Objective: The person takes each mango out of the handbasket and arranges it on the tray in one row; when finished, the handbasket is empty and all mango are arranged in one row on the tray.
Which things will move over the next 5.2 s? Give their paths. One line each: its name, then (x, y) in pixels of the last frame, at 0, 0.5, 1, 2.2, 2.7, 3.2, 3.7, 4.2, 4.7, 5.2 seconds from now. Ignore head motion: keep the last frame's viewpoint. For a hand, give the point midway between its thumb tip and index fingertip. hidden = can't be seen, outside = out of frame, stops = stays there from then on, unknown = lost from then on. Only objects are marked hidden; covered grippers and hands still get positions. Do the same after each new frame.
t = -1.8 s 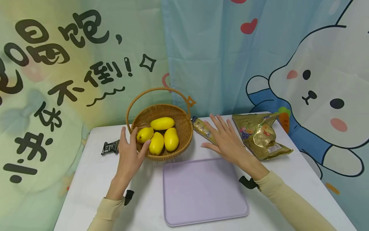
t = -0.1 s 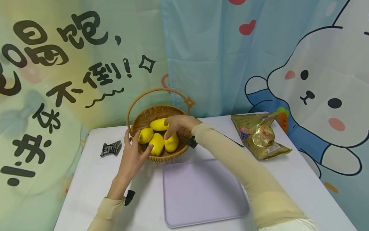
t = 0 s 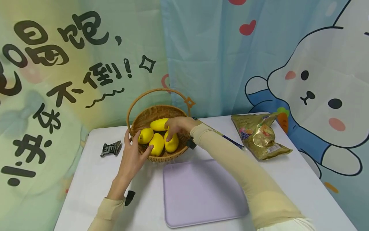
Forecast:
yellow mango: (171, 142) (171, 142) (172, 142) (176, 134) (178, 164) (178, 183) (176, 189) stops
right hand: (171, 133) (169, 138) (169, 139) (175, 130) (178, 161) (178, 179) (175, 186) (175, 188) (175, 188) (180, 173)

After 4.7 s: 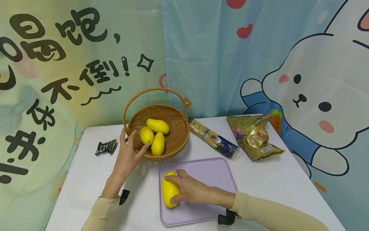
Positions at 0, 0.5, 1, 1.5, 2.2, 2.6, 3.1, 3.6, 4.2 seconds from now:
yellow mango: (159, 144) (159, 144) (159, 144) (159, 144) (159, 144) (158, 146) (159, 147) (159, 147) (161, 135)
right hand: (172, 186) (177, 172) (172, 130) (159, 124) (160, 133) (160, 140) (159, 147) (160, 146) (163, 130)

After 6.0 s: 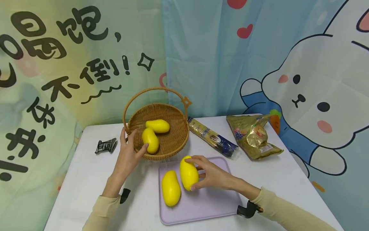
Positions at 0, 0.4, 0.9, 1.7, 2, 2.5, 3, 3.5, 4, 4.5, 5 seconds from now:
yellow mango: (189, 173) (187, 180) (187, 182) (189, 183) stops
right hand: (192, 171) (190, 177) (190, 180) (192, 180) (192, 180) (194, 179) (201, 161) (191, 131) (165, 120) (151, 127) (151, 136)

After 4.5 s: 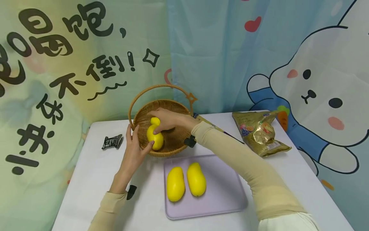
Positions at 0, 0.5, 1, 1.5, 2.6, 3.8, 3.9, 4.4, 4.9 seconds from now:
yellow mango: (155, 137) (154, 138) (155, 138) (154, 139) (159, 135) (207, 148) (210, 152) (214, 172) (214, 175)
right hand: (156, 123) (156, 133) (157, 138) (157, 138) (162, 134) (210, 148) (213, 152) (216, 170) (216, 174)

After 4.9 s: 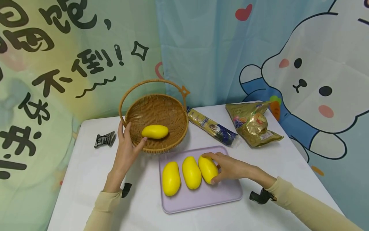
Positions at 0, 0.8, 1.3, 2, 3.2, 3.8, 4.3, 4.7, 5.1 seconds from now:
yellow mango: (155, 132) (155, 132) (155, 132) (155, 132) (153, 133) (154, 126) (165, 119) (178, 117) (202, 124)
right hand: (210, 167) (200, 135) (168, 115) (150, 123) (154, 132) (155, 124) (165, 117) (178, 115) (201, 122)

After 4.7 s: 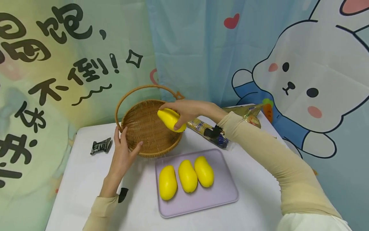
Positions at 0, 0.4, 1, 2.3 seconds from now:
yellow mango: (171, 120) (194, 126) (220, 150) (219, 167)
right hand: (172, 119) (194, 124) (219, 146) (219, 160)

